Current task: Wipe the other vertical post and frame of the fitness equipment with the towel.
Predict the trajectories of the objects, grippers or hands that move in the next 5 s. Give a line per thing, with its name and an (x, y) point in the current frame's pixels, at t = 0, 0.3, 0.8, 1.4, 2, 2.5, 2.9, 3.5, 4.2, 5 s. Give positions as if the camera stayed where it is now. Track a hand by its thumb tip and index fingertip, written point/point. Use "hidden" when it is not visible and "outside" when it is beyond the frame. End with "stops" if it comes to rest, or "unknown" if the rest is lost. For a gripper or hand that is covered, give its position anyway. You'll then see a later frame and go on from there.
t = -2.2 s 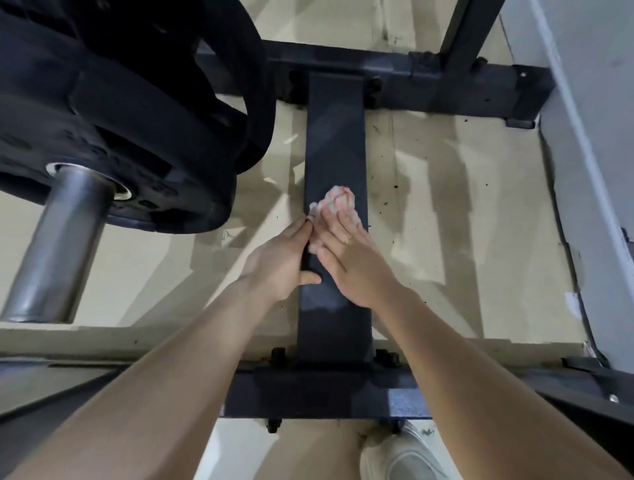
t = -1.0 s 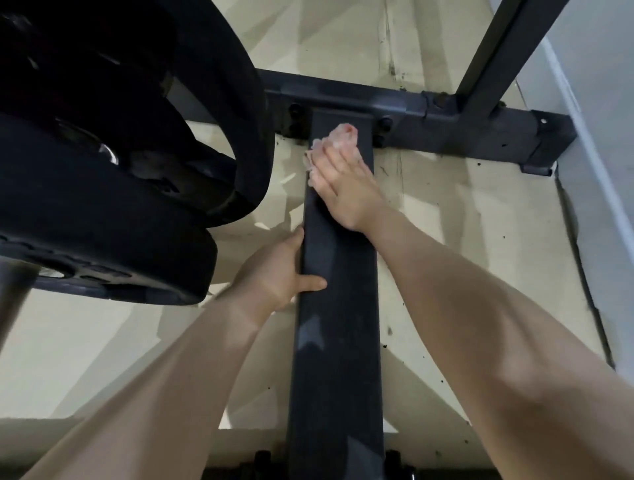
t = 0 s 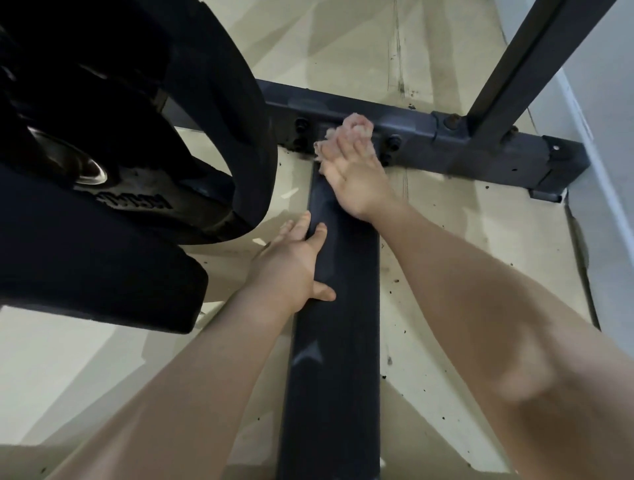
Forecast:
small pink towel: (349, 134) (327, 159) (311, 211) (312, 408) (297, 359) (355, 274) (364, 227) (367, 164) (368, 364) (363, 462)
left hand: (334, 289)/(324, 214) (332, 284)/(282, 252) (280, 365)/(258, 307) (241, 421)/(239, 350) (248, 407)/(252, 345) (311, 316)/(310, 266) (334, 335)/(319, 236) (334, 306)/(323, 232) (291, 321)/(280, 285) outside/(293, 441)
right hand: (324, 160)/(322, 138) (314, 191)/(308, 172) (291, 251)/(291, 245) outside (283, 415)/(271, 384) (350, 272)/(376, 239) (350, 240)/(362, 205) (352, 173)/(359, 152) (357, 367)/(359, 358) outside/(368, 431)

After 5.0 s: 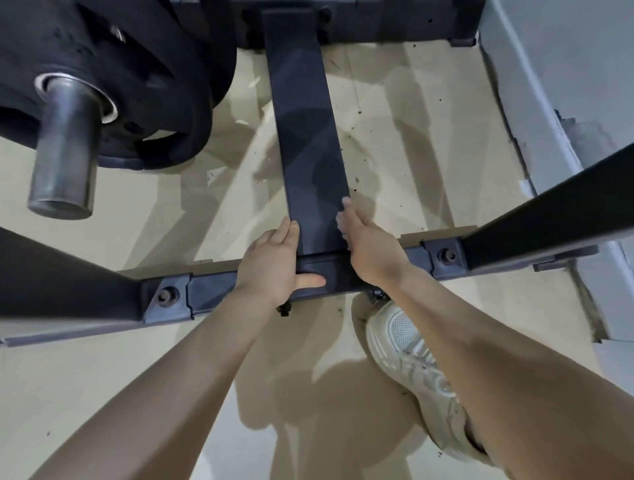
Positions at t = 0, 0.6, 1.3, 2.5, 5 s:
small pink towel: (345, 218) (332, 232) (342, 267) hidden hidden
left hand: (328, 276)/(297, 214) (280, 287)/(264, 242) (293, 282)/(281, 232) unknown
right hand: (354, 241)/(344, 200) (322, 287)/(306, 240) (383, 258)/(335, 237) unknown

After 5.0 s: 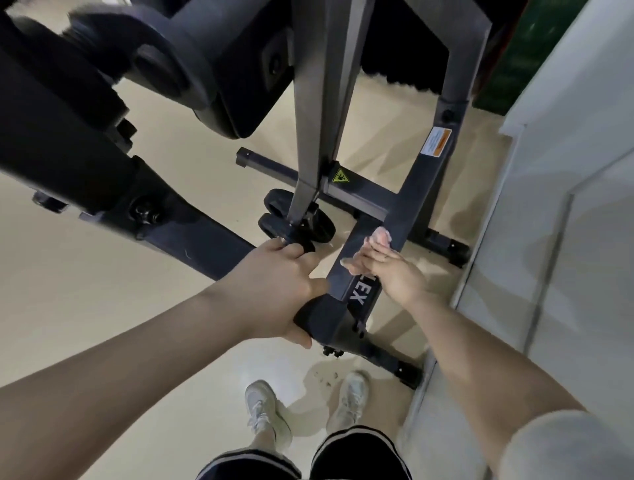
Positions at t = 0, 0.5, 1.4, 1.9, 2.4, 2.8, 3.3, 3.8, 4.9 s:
small pink towel: (369, 249) (382, 247) (384, 242) (385, 239) (397, 220) (401, 213) (411, 195) (409, 191) (430, 146)
left hand: (323, 337)/(328, 280) (358, 267)/(336, 270) (365, 236)/(389, 219) (372, 231)/(389, 214) (373, 226)/(385, 225) (373, 224)/(390, 212) (393, 197)/(401, 175) (392, 205)/(390, 190) (415, 194)/(409, 163)
right hand: (375, 264)/(355, 244) (374, 268)/(372, 235) unknown

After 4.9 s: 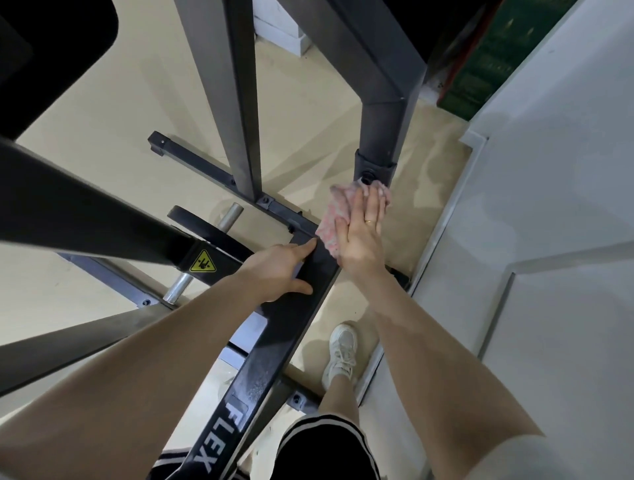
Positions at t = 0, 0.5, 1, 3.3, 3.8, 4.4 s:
small pink towel: (347, 210) (325, 257) (275, 271) (97, 219) (44, 187) outside
left hand: (314, 285)/(316, 233) (284, 289)/(295, 242) (187, 291)/(205, 264) outside unknown
right hand: (346, 214)/(363, 189) (312, 261)/(359, 233) (246, 309)/(240, 268) (34, 200)/(76, 144) unknown

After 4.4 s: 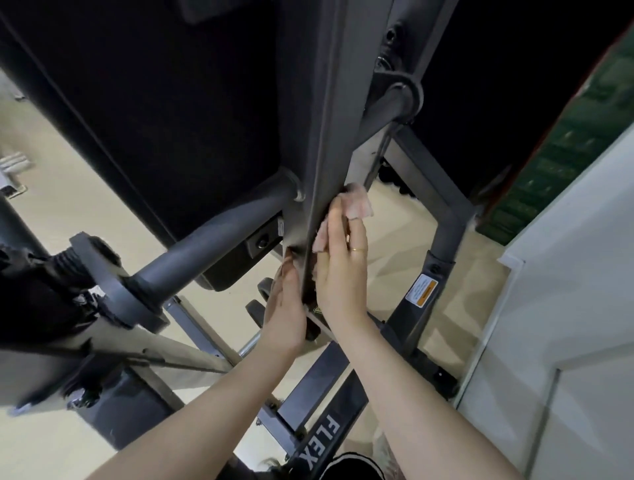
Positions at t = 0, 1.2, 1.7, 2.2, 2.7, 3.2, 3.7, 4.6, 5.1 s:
small pink towel: (343, 213) (247, 212) (357, 126) (363, 160) (401, 149) (393, 162) outside hidden hidden
left hand: (292, 258)/(301, 254) (136, 334)/(167, 310) (302, 235)/(295, 150) (319, 203)/(287, 128) (402, 195)/(389, 126) (368, 156)/(406, 122) outside unknown
right hand: (323, 237)/(325, 191) (230, 234)/(202, 205) (327, 138)/(372, 67) (305, 203)/(319, 152) (379, 165)/(388, 101) (396, 147)/(408, 52) outside outside unknown

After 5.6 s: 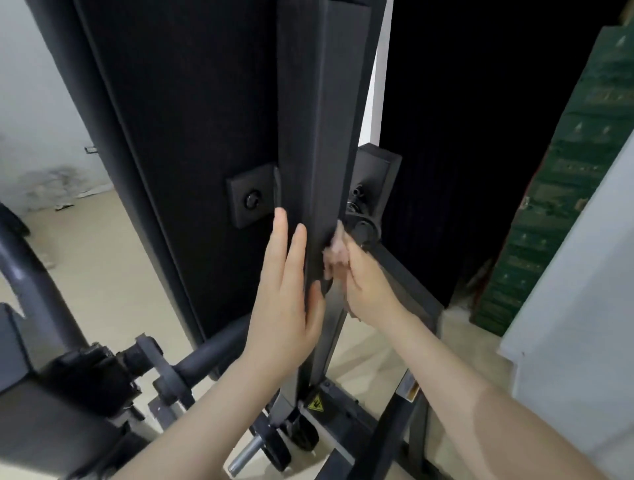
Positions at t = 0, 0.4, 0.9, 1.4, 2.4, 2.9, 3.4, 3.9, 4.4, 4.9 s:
small pink towel: (336, 252) (335, 267) (356, 237) (363, 237) (395, 247) (377, 220) (360, 227) (327, 333) (358, 387) (382, 422)
left hand: (318, 275)/(304, 217) (310, 306)/(296, 253) (326, 317)/(337, 274) (354, 266)/(357, 231) (361, 266)/(365, 226) (354, 286)/(363, 256) (327, 318)/(338, 288) (287, 354)/(307, 307) (299, 434)/(317, 393) (325, 441)/(343, 407)
right hand: (337, 258)/(332, 219) (346, 269)/(332, 242) (362, 254)/(345, 233) (368, 248)/(359, 229) (407, 238)/(400, 234) (380, 233)/(372, 225) (356, 244)/(345, 232) (323, 307)/(310, 302) (356, 400)/(348, 385) (378, 457)/(373, 436)

